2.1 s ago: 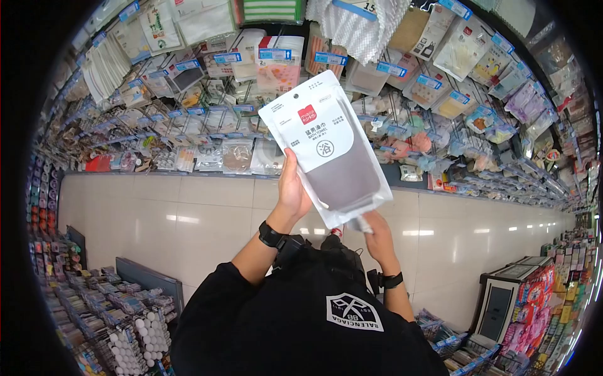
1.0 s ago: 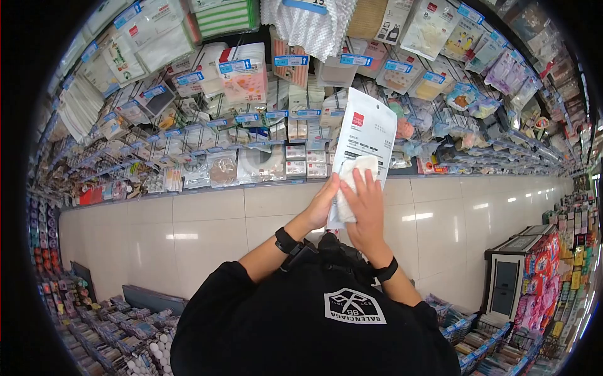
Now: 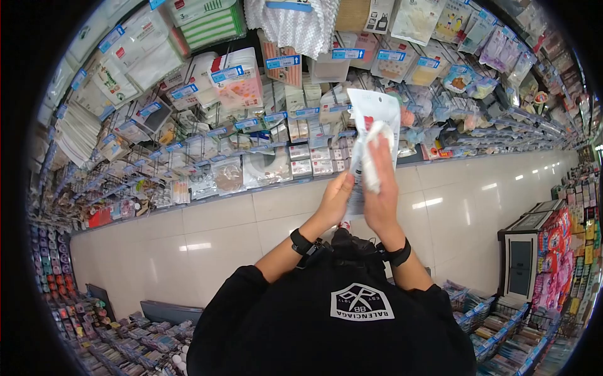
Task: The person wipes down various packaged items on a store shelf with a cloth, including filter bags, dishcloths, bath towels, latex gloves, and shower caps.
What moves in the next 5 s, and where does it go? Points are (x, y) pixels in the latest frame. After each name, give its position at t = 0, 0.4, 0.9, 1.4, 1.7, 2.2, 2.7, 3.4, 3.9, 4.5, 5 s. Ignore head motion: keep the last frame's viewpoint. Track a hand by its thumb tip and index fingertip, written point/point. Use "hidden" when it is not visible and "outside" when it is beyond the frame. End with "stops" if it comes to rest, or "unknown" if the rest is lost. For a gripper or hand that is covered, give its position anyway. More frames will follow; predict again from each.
white wiping cloth: (374, 153) (386, 160) (402, 126) (412, 157) (416, 156) (415, 129) (383, 97) (370, 76) (360, 63) (380, 98) (396, 95)
gray bath towel package: (373, 146) (371, 141) (385, 140) (374, 110) (400, 117) (385, 126) (362, 94) (346, 83) (347, 61) (334, 56) (334, 56)
left hand: (353, 177)/(362, 172) (341, 169)/(358, 160) (373, 168)/(371, 167) (374, 139)/(370, 130) (401, 151)/(404, 136) (387, 130)/(358, 105) (348, 78)/(329, 66) (337, 62)/(336, 59) (339, 61)/(337, 61) (366, 91)/(364, 86) (392, 91)/(390, 87)
right hand: (367, 173)/(369, 143) (378, 180)/(380, 153) (399, 146)/(403, 115) (412, 149)/(408, 133) (410, 137)/(405, 127) (409, 131)/(405, 129) (374, 96)/(375, 95) (359, 81)/(357, 77) (351, 63)/(351, 62) (384, 93)/(385, 85) (403, 91)/(401, 85)

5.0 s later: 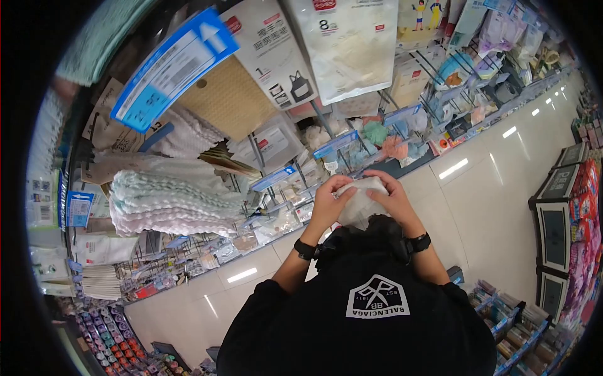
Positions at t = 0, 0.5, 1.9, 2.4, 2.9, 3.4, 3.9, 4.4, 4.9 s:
white wiping cloth: (361, 199) (391, 141) (434, 181) (391, 212) (418, 257) (445, 238) (472, 244) (483, 232) (475, 254)
peach-print bath towel package: (356, 105) hidden (405, 171) (395, 202) (357, 266) (391, 270) (454, 238) (455, 244) (473, 236)
left hand: (355, 190)/(351, 181) (371, 135)/(361, 126) (396, 171)/(396, 167) (372, 221)/(382, 199) (330, 289)/(346, 257) (354, 279)/(365, 255) (465, 253)/(435, 231) (438, 262)/(446, 230) (458, 257)/(464, 230)
right hand: (368, 193)/(365, 176) (396, 132)/(390, 126) (433, 166)/(426, 160) (408, 235)/(389, 227) (427, 265)/(411, 267) (454, 241)/(436, 232) (466, 254)/(465, 239) (482, 245)/(480, 234) (475, 265)/(471, 261)

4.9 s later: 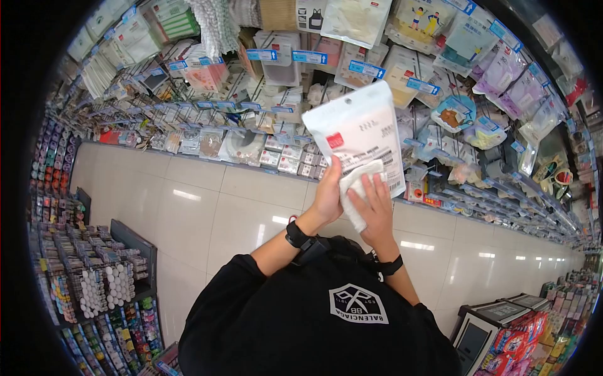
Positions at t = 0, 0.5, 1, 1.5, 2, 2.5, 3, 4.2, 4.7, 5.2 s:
white wiping cloth: (358, 190) (415, 180) (409, 206) (408, 199) (399, 218) (410, 225) (391, 174) (369, 100) (367, 97) (380, 105)
peach-print bath towel package: (358, 148) (387, 174) (390, 183) (397, 206) (365, 182) (385, 177) (382, 139) (361, 88) (361, 81) (361, 76)
left hand: (333, 155)/(357, 151) (371, 185)/(389, 180) (372, 191)/(390, 186) (386, 207)/(393, 205) (349, 181)/(365, 172) (378, 186)/(386, 181) (382, 168)/(394, 151) (355, 67)/(359, 70) (355, 68)/(357, 71) (364, 79)/(364, 78)
right hand: (353, 209)/(349, 190) (405, 193)/(416, 168) (403, 221)/(403, 202) (404, 222)/(403, 199) (398, 234)/(398, 220) (415, 220)/(411, 205) (394, 151)/(393, 149) (374, 81)/(374, 82) (373, 71)/(374, 74) (383, 83)/(387, 84)

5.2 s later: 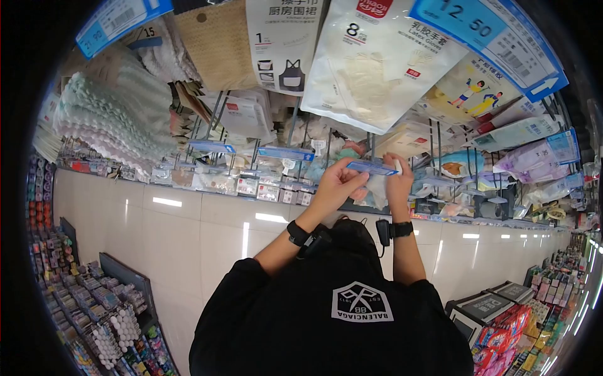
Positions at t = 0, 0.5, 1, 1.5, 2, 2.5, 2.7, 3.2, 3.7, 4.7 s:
white wiping cloth: (380, 188) (413, 178) (435, 163) (435, 197) (445, 216) (411, 270) (404, 283) (399, 304) (439, 297) (437, 301)
peach-print bath towel package: (357, 143) (356, 129) stops
yellow bath towel package: (409, 141) (409, 141) (414, 140) (413, 186) (413, 227) (408, 280) (398, 297) (402, 311) (422, 301) (418, 295)
left hand: (365, 175)/(364, 169) (398, 167)/(388, 145) (407, 159)/(404, 153) (406, 190)/(404, 186) (412, 226)/(408, 205) (402, 281)/(404, 272) (398, 296)/(398, 289) (397, 306)/(400, 299) (416, 304)/(419, 291) (409, 310)/(424, 290)
right hand: (386, 158)/(390, 154) (414, 163)/(422, 151) (431, 158)/(432, 149) (450, 188)/(448, 179) (455, 215)/(458, 194) (421, 266)/(430, 252) (416, 279)/(418, 269) (415, 308)/(409, 303) (441, 306)/(446, 290) (434, 310)/(436, 304)

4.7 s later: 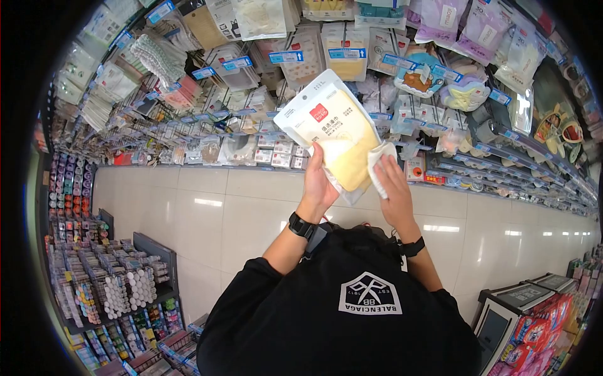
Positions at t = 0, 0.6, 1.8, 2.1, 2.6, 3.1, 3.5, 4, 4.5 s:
white wiping cloth: (381, 165) (380, 137) (376, 173) (349, 172) (393, 161) (349, 171) (359, 146) (296, 164) (272, 151)
yellow bath towel package: (332, 134) (370, 168) (338, 133) (341, 133) (339, 134) (351, 144) (341, 171) (318, 161) (290, 159)
left hand: (314, 142)/(342, 134) (363, 169)/(375, 169) (360, 165)/(356, 143) (316, 148)/(343, 139) (323, 151)/(344, 145) (329, 155)/(350, 157) (332, 166)/(346, 170) (286, 158)/(311, 152) (272, 168)/(298, 168)
right hand: (386, 186)/(376, 165) (373, 159)/(374, 132) (373, 175)/(375, 161) (352, 190)/(344, 174) (390, 171)/(395, 148) (352, 188)/(342, 164) (355, 158)/(359, 133) (300, 179)/(285, 156) (271, 165)/(265, 143)

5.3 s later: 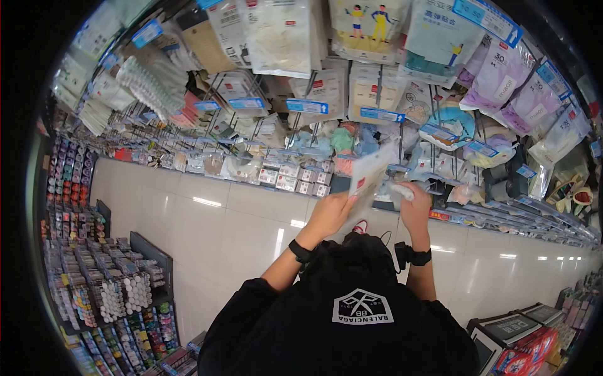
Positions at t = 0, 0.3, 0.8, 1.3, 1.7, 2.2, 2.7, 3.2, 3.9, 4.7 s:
white wiping cloth: (400, 193) (398, 191) (427, 167) (410, 147) (399, 131) (400, 115) (448, 120) (445, 122) (442, 178) (378, 254)
yellow bath towel package: (369, 179) (398, 152) (401, 166) (380, 158) (366, 142) (371, 116) (372, 102) stops
illustrated shower cap package: (417, 102) (417, 102) (417, 102) (417, 102) (417, 102) (417, 102) (417, 102) (423, 117) (403, 185) (371, 207)
left hand: (353, 199)/(353, 196) (389, 183)/(390, 170) (402, 175)/(398, 153) (362, 122)/(366, 112) (360, 117)/(367, 112) (352, 107)/(366, 111) (402, 127)/(403, 122) (407, 133)/(396, 121) (413, 191)/(410, 186) (351, 223)/(377, 216)
right hand: (400, 191)/(401, 178) (389, 178)/(401, 158) (420, 162)/(420, 159) (402, 147)/(400, 143) (389, 130)/(394, 126) (389, 114)/(391, 112) (438, 109)/(448, 106) (438, 116)/(436, 113) (445, 169)/(443, 162) (380, 269)/(369, 256)

